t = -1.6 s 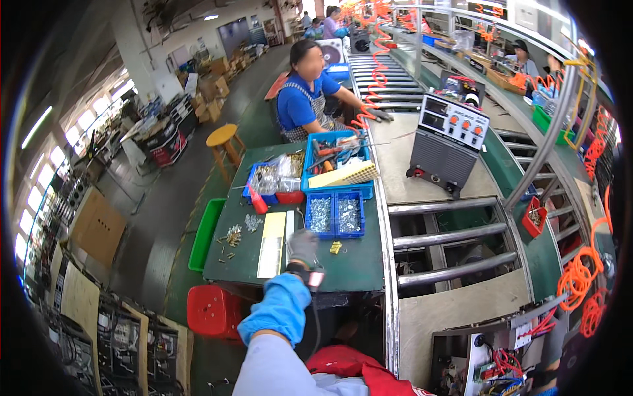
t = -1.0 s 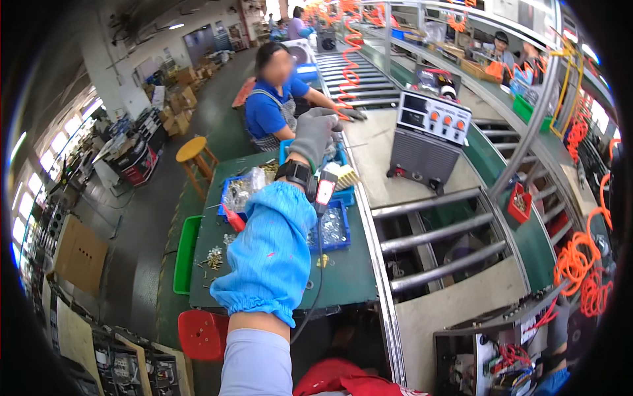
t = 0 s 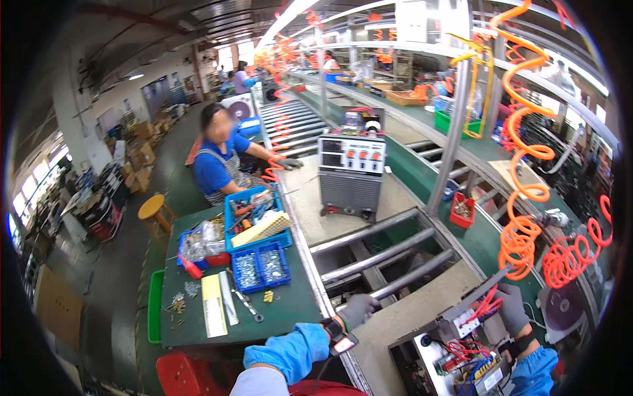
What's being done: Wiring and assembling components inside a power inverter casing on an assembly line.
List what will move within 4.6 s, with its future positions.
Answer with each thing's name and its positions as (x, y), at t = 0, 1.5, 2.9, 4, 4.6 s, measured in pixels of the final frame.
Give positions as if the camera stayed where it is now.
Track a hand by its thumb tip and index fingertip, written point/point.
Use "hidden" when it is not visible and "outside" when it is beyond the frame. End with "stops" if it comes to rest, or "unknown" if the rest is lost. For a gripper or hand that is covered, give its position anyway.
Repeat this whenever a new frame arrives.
left hand: (375, 297)/(375, 300) (403, 346)/(412, 331) (275, 264)/(275, 263) (376, 325)/(381, 324) (384, 335)/(392, 333)
right hand: (493, 292)/(490, 293) (412, 340)/(408, 339) (362, 346)/(359, 345) (380, 335)/(381, 326) (394, 334)/(393, 328)

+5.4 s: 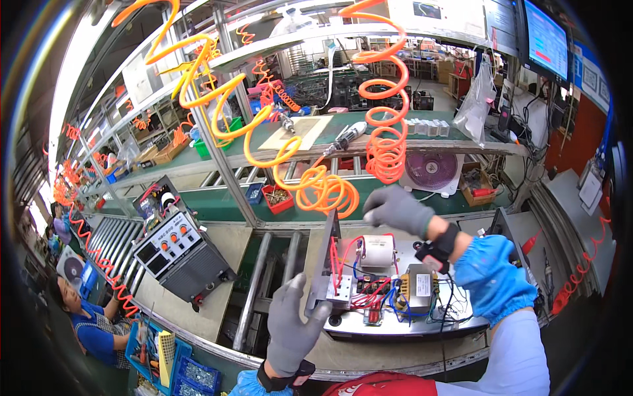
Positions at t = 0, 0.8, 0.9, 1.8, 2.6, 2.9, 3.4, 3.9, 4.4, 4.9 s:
left hand: (326, 305)/(301, 278) (336, 284)/(320, 267) (339, 282)/(319, 265) (317, 270)/(301, 258) (329, 302)/(304, 284) (334, 304)/(303, 284) (341, 329)/(310, 304) (191, 370)/(187, 368) (213, 375)/(213, 375) (206, 377)/(205, 376)
right hand: (368, 218)/(367, 214) (342, 249)/(335, 241) (343, 248)/(337, 239) (341, 248)/(344, 246) (338, 248)/(339, 249) (339, 246)/(341, 245) (341, 245)/(342, 247) (355, 233)/(351, 237) (346, 239)/(342, 240) (340, 237)/(337, 239)

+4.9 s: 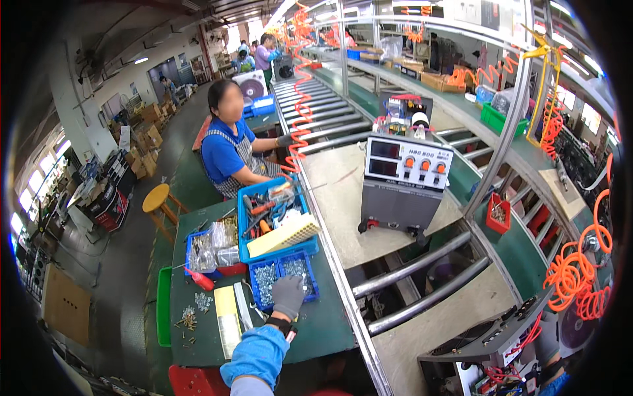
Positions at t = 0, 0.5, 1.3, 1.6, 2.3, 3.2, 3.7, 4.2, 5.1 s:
left hand: (301, 285)/(300, 284) (296, 287)/(294, 285) (274, 290)/(275, 289) (273, 287)/(272, 286) (296, 281)/(296, 277) (505, 366)/(511, 357) (500, 368)/(501, 360) (512, 371)/(508, 369) (550, 325)/(558, 306)
right hand: (533, 317)/(529, 316) (529, 316)/(525, 317) (531, 318)/(528, 318) (531, 318)/(529, 318) (530, 313)/(524, 313) (506, 378)/(512, 363) (505, 375)/(511, 363) (517, 378)/(516, 364) (560, 320)/(556, 317)

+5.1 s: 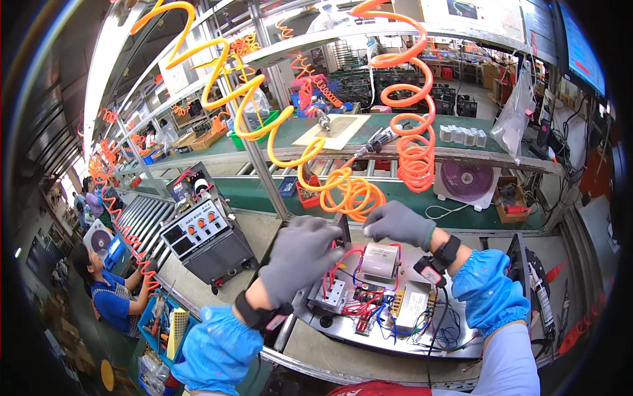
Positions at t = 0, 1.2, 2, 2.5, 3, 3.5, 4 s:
open inverter casing with wiring: (404, 299) (391, 306) (389, 300) stops
beige wooden pallet board: (366, 361) (368, 351) (373, 346) stops
left hand: (334, 248)/(328, 230) (336, 239)/(331, 232) (339, 239)/(330, 235) (338, 240)/(330, 235) (334, 235)/(337, 225) (338, 238)/(334, 223) (330, 261)/(318, 246)
right hand: (367, 227)/(366, 227) (348, 245)/(348, 244) (350, 248)/(342, 244) (346, 248)/(344, 245) (342, 246)/(343, 246) stops

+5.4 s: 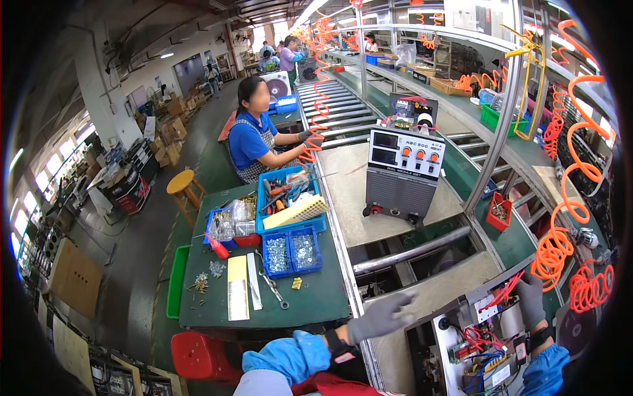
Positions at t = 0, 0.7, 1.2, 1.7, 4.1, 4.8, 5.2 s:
silver pneumatic screwdriver: (587, 238) (587, 238) (587, 238) (587, 238) (589, 236) (568, 202) (431, 308)
left hand: (408, 317)/(411, 293) (444, 315)/(445, 287) (445, 318)/(446, 290) (447, 320)/(450, 292) (437, 313)/(435, 305) (448, 309)/(454, 286) (424, 300)/(431, 304)
right hand: (517, 279)/(512, 281) (512, 272)/(509, 273) (515, 271)/(511, 274) (516, 275)/(512, 280) (577, 231)/(580, 229) (574, 219)/(569, 210) (518, 338)/(527, 298)

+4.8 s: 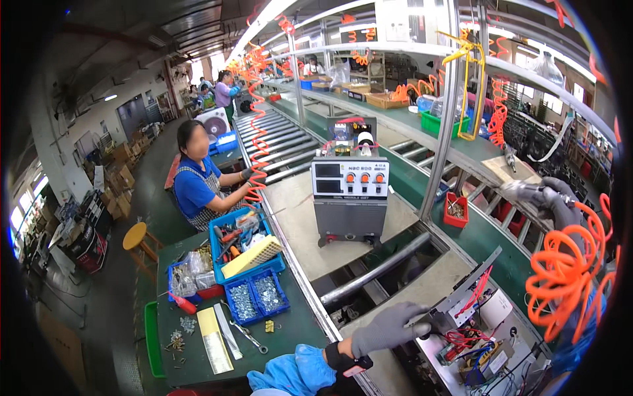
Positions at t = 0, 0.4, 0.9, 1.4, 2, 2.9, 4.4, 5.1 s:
silver pneumatic screwdriver: (531, 194) (458, 382) (503, 387) (477, 334) (524, 347) (526, 298) stops
left hand: (426, 326)/(426, 302) (397, 335)/(406, 332) (457, 347)/(460, 349) (446, 333)/(455, 298) (499, 343)/(517, 314) (474, 281)/(466, 263) (467, 280)/(464, 262) (467, 276)/(464, 258)
right hand: (541, 214)/(533, 204) (503, 345)/(504, 302) outside/(460, 384) (548, 363)/(578, 309) (506, 376)/(517, 303) (507, 325)/(511, 288) (508, 327)/(508, 290) (505, 326)/(506, 287)

